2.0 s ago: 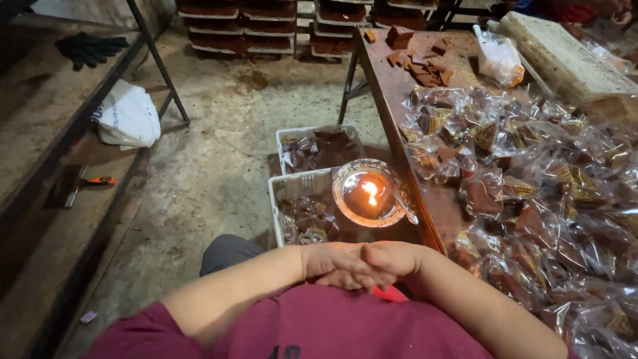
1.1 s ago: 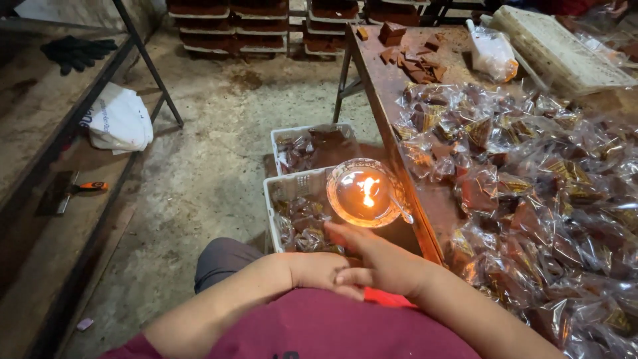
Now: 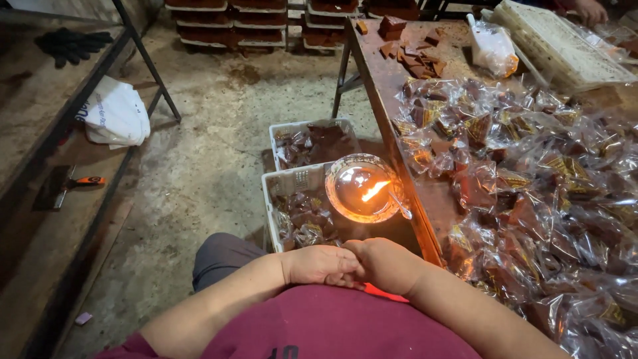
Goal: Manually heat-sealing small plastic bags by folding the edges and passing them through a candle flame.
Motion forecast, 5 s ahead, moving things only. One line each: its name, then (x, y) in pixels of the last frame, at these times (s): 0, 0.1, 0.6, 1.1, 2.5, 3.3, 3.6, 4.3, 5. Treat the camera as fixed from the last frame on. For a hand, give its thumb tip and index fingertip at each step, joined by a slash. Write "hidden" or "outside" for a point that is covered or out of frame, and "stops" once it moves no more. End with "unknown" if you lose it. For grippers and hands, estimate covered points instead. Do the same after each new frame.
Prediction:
left hand: (355, 264)/(362, 275) (354, 265)/(363, 275) (337, 250)/(369, 278) (344, 236)/(326, 261) (375, 276)/(373, 270) (378, 291)/(386, 291) (375, 289)/(384, 283) (352, 235)/(350, 261) (359, 246)/(362, 256)
right hand: (349, 270)/(354, 266) (351, 271)/(338, 251) (345, 266)/(362, 263) (343, 261)/(347, 248) (372, 275)/(375, 282) (347, 263)/(337, 265) (347, 266)/(342, 248) (349, 255)/(352, 258) (347, 262)/(339, 242)

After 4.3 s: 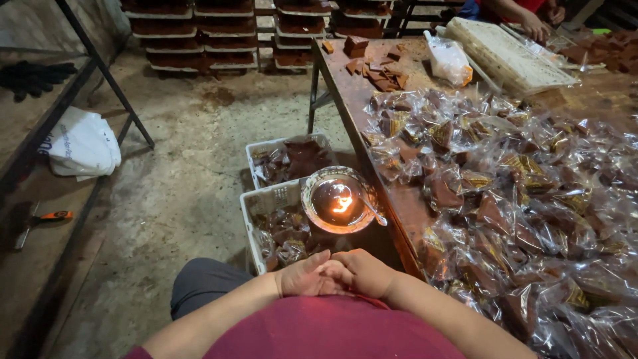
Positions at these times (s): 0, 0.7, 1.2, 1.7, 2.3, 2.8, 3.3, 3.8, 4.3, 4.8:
clear plastic bag with brown sweet: (446, 189) (446, 189) (446, 189) (446, 189) (410, 206) (338, 261) (327, 267) (325, 259) (341, 245) (324, 257)
left hand: (326, 251)/(327, 278) (337, 262)/(341, 272) (348, 302)/(346, 276) (302, 278)/(298, 292) (322, 245)/(327, 243) (335, 268)/(332, 255) (314, 251)/(314, 251) (338, 275)/(326, 259) (325, 277)/(324, 272) (322, 263)/(317, 251)
right hand: (325, 272)/(330, 274) (324, 279)/(317, 260) (325, 292)/(323, 291) (421, 206)/(430, 185) (399, 205)/(417, 190) (342, 247)/(346, 241) (343, 258)/(349, 257) (324, 244)/(326, 241) (343, 225)/(342, 230) (327, 254)/(336, 267)

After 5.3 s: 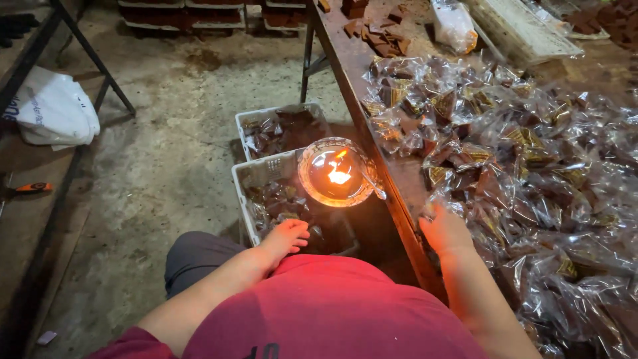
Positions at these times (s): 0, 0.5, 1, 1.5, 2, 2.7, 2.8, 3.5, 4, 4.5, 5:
clear plastic bag with brown sweet: (437, 211) (360, 210) (339, 217) (326, 232) (318, 228) (324, 221) (322, 220) (319, 225) (326, 236) (318, 235) (322, 232)
left hand: (306, 224)/(305, 225) (336, 230)/(338, 210) (328, 234)/(326, 206) (322, 230)/(317, 214) (331, 233)/(327, 216) (327, 238)/(319, 212) (329, 240)/(323, 220) (318, 227)/(311, 217) (320, 228)/(319, 223) (310, 219)/(310, 219) (337, 254)/(321, 228)
right hand: (418, 221)/(431, 209) (366, 205)/(375, 184) (325, 243)/(349, 191) (331, 217)/(330, 219) (334, 236)/(334, 221) (321, 244)/(328, 232) (321, 242)/(327, 233) (330, 233)/(331, 224) (347, 218)/(346, 204) (339, 227)/(345, 230) (337, 199)/(337, 209)

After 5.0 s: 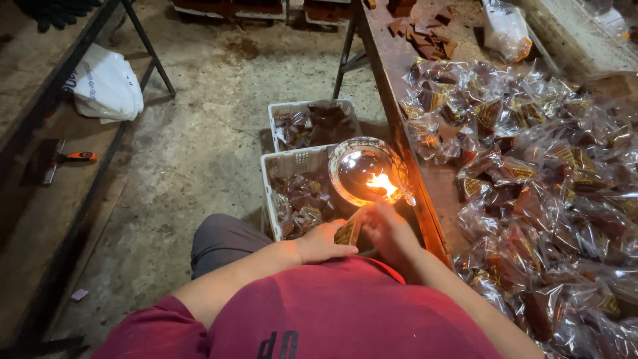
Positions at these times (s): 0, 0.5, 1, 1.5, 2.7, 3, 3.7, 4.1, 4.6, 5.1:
clear plastic bag with brown sweet: (350, 229) (369, 213) (345, 223) hidden hidden hidden hidden hidden hidden hidden
clear plastic bag with brown sweet: (474, 186) (474, 186) (474, 186) (474, 186) (357, 230) (349, 232) (352, 231) (341, 238) (367, 213) (343, 217)
left hand: (360, 253)/(346, 225) (347, 246)/(345, 234) (344, 231)/(343, 219) (328, 218)/(323, 216) (352, 227)/(347, 220) (346, 220)/(340, 216) (363, 240)/(354, 225) (347, 218)/(351, 218) (341, 235)/(340, 237) (339, 218)/(337, 203)
right hand: (368, 198)/(367, 208) (370, 193)/(367, 197) (345, 229)/(347, 236) (431, 189)/(439, 183) (380, 215)/(378, 201) (367, 225)/(371, 232) (350, 216)/(350, 225) (339, 235)/(343, 236) (371, 193)/(367, 201) (348, 225)/(355, 233)

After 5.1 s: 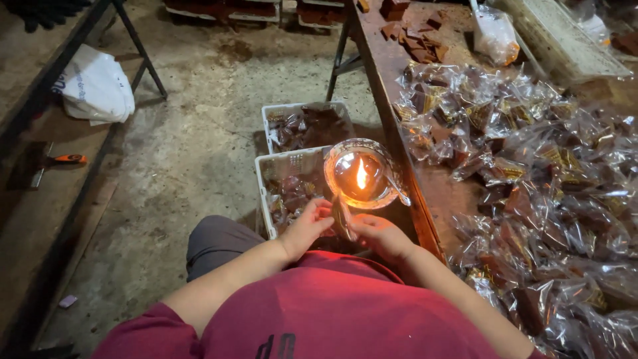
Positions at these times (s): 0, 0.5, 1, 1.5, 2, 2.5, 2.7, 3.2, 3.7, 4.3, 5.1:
clear plastic bag with brown sweet: hidden hidden (503, 191) (355, 224) (349, 231) (349, 222) (344, 228) (363, 214) (348, 223) hidden hidden
clear plastic bag with brown sweet: hidden hidden hidden (500, 204) (500, 204) (500, 204) (500, 204) (500, 204) (500, 204) (438, 219) (353, 238)
left hand: (336, 219)/(334, 204) (318, 213)/(310, 210) (334, 221)/(334, 218) (349, 223)/(344, 212) (341, 218)/(340, 218) (352, 241)/(344, 230) (360, 240)/(349, 226) (351, 239)/(349, 223) (338, 223)/(333, 190) (310, 213)/(305, 209) (345, 222)/(356, 223)
right hand: (346, 225)/(353, 233) (463, 192)/(471, 188) (488, 200)/(518, 188) (371, 211)/(375, 210) (366, 225)/(372, 228) (384, 196)/(384, 198) (352, 211)/(350, 211) (367, 191)/(359, 202) (350, 228)/(353, 234) (468, 197)/(482, 179) (371, 228)/(366, 222)

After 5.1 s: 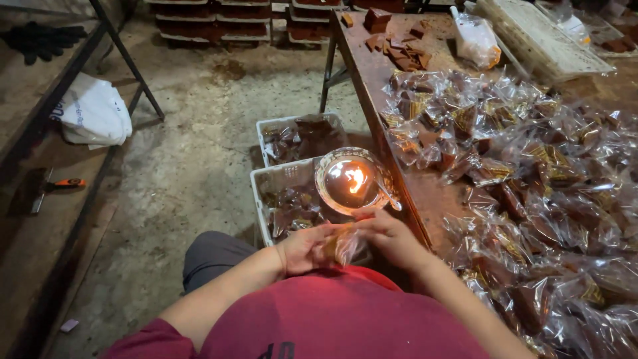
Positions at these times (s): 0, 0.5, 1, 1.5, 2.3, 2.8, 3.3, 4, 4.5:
clear plastic bag with brown sweet: (341, 245) (342, 242) (338, 228) (344, 234) (350, 222) (358, 236) (324, 239) hidden hidden
clear plastic bag with brown sweet: hidden hidden hidden hidden hidden hidden hidden (461, 218) (344, 237)
left hand: (334, 229)/(346, 230) (337, 230)/(336, 227) (328, 217)/(326, 218) (334, 220)/(333, 220) (360, 218)/(359, 226) (357, 244)/(357, 238) (330, 228)/(323, 227) (325, 234)/(323, 229) (338, 230)/(343, 225)
right hand: (358, 234)/(353, 228) (360, 227)/(373, 200) (361, 220)/(365, 224) (361, 229)/(361, 231) (380, 211)/(379, 212) (361, 217)/(358, 223) (359, 224)/(358, 233) (454, 214)/(458, 211) (365, 229)/(364, 227)

